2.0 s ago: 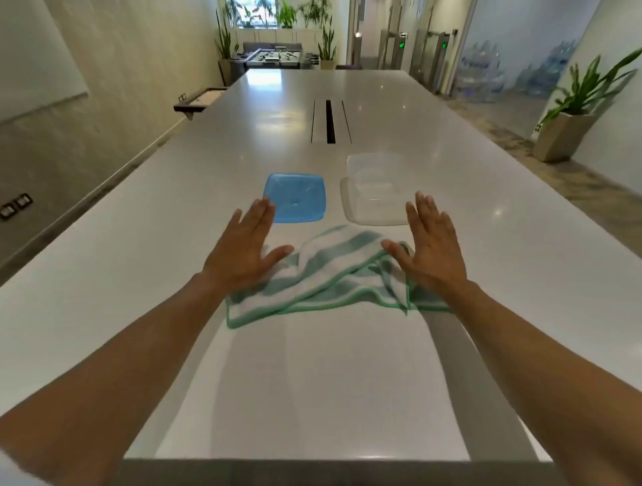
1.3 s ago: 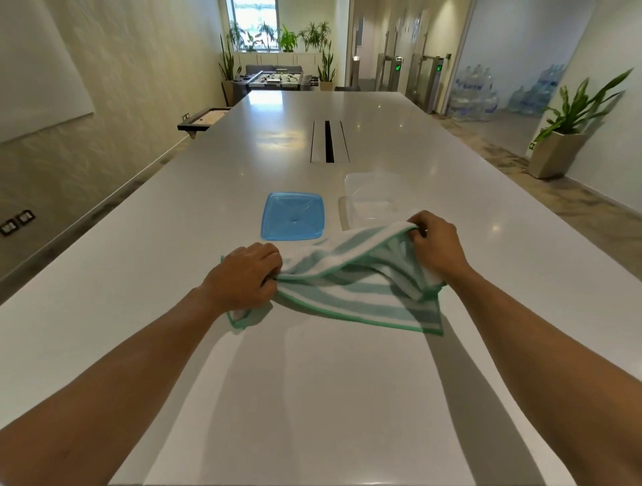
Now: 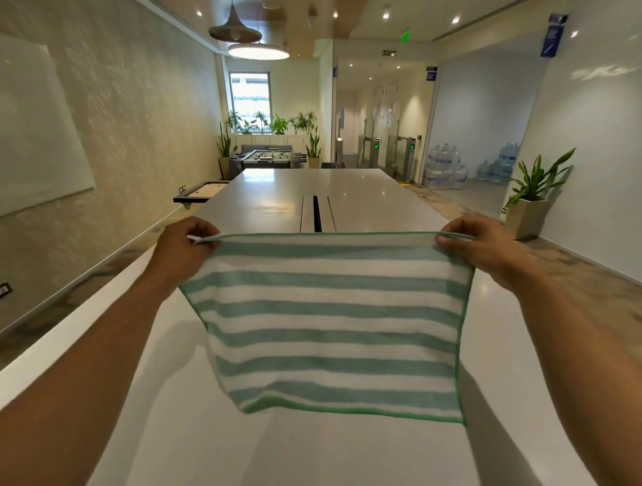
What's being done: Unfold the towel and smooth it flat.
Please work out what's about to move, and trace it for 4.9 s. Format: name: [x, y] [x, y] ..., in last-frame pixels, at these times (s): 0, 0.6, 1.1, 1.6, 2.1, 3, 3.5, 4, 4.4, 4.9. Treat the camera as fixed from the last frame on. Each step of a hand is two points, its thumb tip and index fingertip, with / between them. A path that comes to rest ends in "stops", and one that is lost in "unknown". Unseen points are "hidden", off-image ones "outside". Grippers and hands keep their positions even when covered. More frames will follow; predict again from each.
green and white striped towel: [336, 321] [329, 338] [326, 344] [331, 355] [334, 359] [339, 362] [338, 363] [358, 313] [365, 290] [380, 299]
left hand: [221, 241]/[220, 236] [240, 258]/[233, 267] [266, 227]/[256, 229] [326, 235]/[327, 238] [342, 244]/[346, 246] [342, 251]/[341, 261] [361, 267]/[351, 259] [302, 280]/[292, 276] [296, 244]/[306, 227] [315, 252]/[304, 248]
right hand: [434, 239]/[437, 239] [425, 262]/[419, 256] [375, 223]/[379, 223] [333, 240]/[329, 237] [340, 240]/[341, 240] [339, 241]/[334, 243] [345, 233]/[342, 235] [398, 181]/[391, 192] [445, 174]/[433, 181] [464, 177]/[455, 181]

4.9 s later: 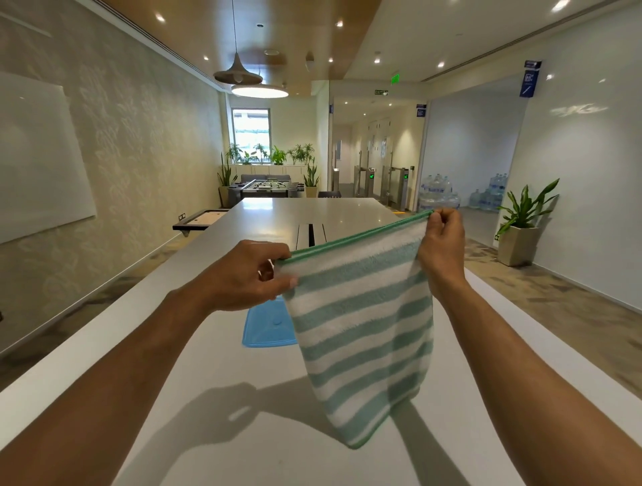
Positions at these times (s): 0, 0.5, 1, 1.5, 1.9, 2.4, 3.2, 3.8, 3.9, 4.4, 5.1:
green and white striped towel: [361, 321] [346, 313] [327, 325] [330, 305] [323, 316] [324, 322] [324, 318] [334, 325] [333, 326] [322, 335] [316, 309]
left hand: [301, 277]/[292, 274] [277, 236]/[273, 219] [266, 226]/[256, 223] [257, 221]/[260, 212] [258, 221]/[250, 221] [320, 218]/[320, 210] [324, 222]/[322, 216] [326, 233]/[325, 226] [324, 233]/[323, 224] [331, 229]/[326, 219] [287, 208]/[285, 201]
right hand: [436, 210]/[429, 214] [431, 230]/[434, 215] [410, 237]/[394, 229] [419, 232]/[423, 228] [394, 229]/[381, 224] [333, 224]/[329, 210] [329, 225]/[332, 216] [328, 233]/[333, 221] [329, 234]/[331, 222] [331, 230]/[335, 219] [351, 357]/[348, 347]

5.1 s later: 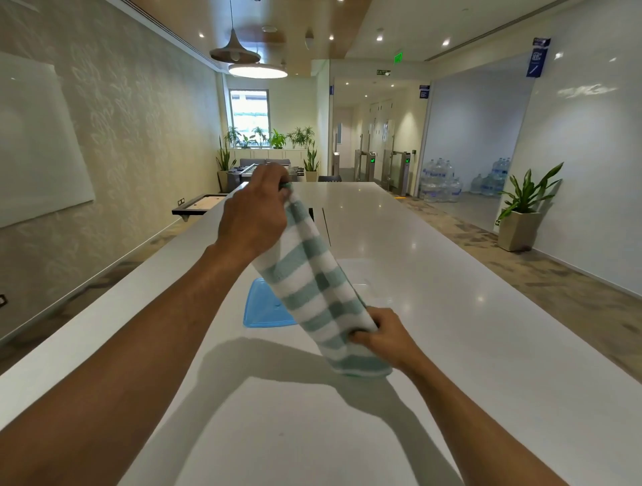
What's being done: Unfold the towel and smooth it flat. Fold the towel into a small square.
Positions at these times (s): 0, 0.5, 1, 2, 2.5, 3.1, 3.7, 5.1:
green and white striped towel: [316, 289] [332, 313] [318, 361] [323, 266] [327, 278] [328, 360] [328, 393] [330, 392]
left hand: [286, 186]/[284, 179] [249, 258]/[248, 256] [241, 324]/[239, 325] [227, 211]/[223, 210] [236, 217]/[236, 215] [234, 374]/[234, 371] [225, 453]/[221, 449] [269, 377]/[243, 358]
right hand: [350, 336]/[347, 326] [396, 303]/[399, 315] [389, 320]/[389, 325] [428, 209]/[431, 206] [420, 211]/[423, 210] [416, 356]/[415, 358] [423, 427]/[426, 433] [345, 371]/[357, 344]

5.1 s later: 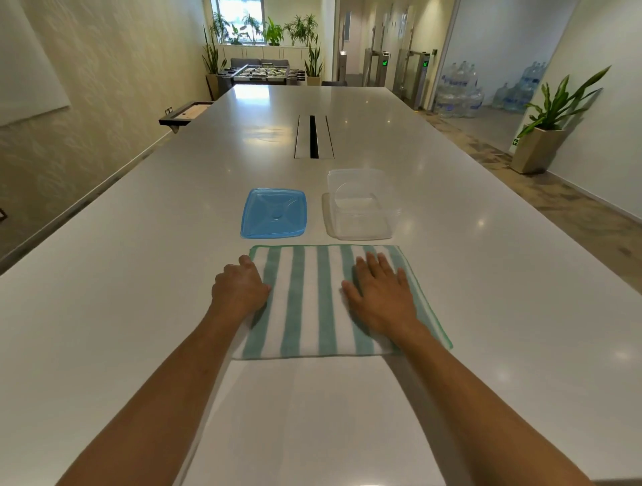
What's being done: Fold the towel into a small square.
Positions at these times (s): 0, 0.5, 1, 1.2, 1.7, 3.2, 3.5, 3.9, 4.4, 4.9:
green and white striped towel: [331, 299] [328, 298] [326, 306] [337, 301] [357, 299] [347, 304] [347, 296] [337, 278] [335, 277] [332, 282]
left hand: [269, 284]/[241, 266] [264, 279]/[250, 251] [280, 230]/[282, 210] [344, 237]/[340, 214] [345, 255]/[348, 243] [324, 262]/[319, 258] [321, 259]/[320, 240] [310, 234]/[305, 221] [299, 264]/[298, 251] [283, 290]/[294, 282]
right hand: [347, 279]/[360, 254] [333, 288]/[344, 261] [304, 252]/[303, 255] [342, 205]/[314, 228] [371, 266]/[367, 248] [360, 286]/[380, 276] [365, 265]/[378, 250] [365, 243]/[368, 229] [365, 258]/[365, 246] [378, 287]/[368, 278]

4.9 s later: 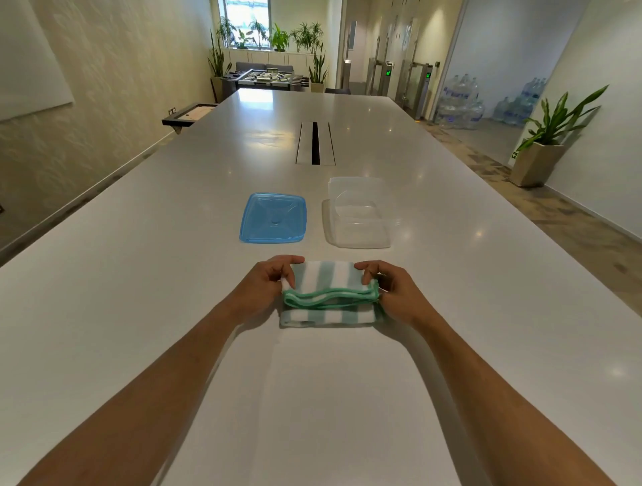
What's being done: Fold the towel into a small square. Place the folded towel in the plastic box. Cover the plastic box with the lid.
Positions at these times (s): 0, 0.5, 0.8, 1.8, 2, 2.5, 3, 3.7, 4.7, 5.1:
green and white striped towel: [330, 291] [333, 295] [332, 294] [323, 297] [334, 294] [357, 241] [368, 159] [353, 195] [339, 181] [339, 181]
clear plastic box: [360, 211] [360, 211] [360, 211] [360, 211] [360, 211] [360, 211] [360, 211] [360, 211] [347, 204] [344, 201]
left hand: [280, 297]/[291, 289] [277, 304]/[290, 305] [302, 252]/[296, 262] [312, 301]/[308, 277] [320, 295]/[328, 263] [315, 254]/[312, 248] [321, 260]/[315, 244] [322, 259]/[315, 244] [321, 260]/[315, 247] [302, 243]/[294, 238]
right hand: [375, 296]/[366, 287] [392, 303]/[368, 299] [370, 257]/[354, 246] [327, 293]/[337, 260] [336, 294]/[342, 267] [364, 249]/[371, 236] [375, 166]/[392, 166] [347, 221]/[343, 205] [358, 197]/[377, 196] [356, 192]/[375, 195]

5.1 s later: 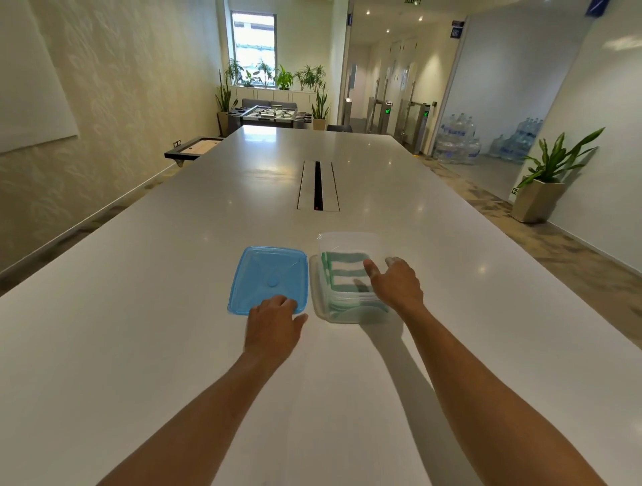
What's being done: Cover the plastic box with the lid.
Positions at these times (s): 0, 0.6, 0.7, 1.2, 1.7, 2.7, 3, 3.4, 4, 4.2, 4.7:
blue plastic lid: [269, 280] [289, 190] [319, 188] [360, 239] [357, 258] [358, 265] [358, 267] [357, 269] [357, 265] stops
left hand: [302, 317]/[293, 308] [271, 195]/[271, 203] [284, 199]/[285, 205] [319, 252]/[324, 284] [324, 268]/[323, 294] [321, 218]/[322, 244] [324, 228]/[327, 246] [322, 233]/[327, 243] [310, 220]/[312, 253] [316, 238]/[316, 275] [329, 263]/[327, 289]
right hand: [367, 258]/[388, 258] [367, 221]/[362, 238] [374, 215]/[356, 237] [398, 233]/[397, 258] [392, 251]/[394, 273] [378, 231]/[379, 247] [375, 236]/[373, 246] [378, 234]/[378, 244] [391, 234]/[394, 256] [391, 251]/[395, 270] [392, 257]/[393, 277]

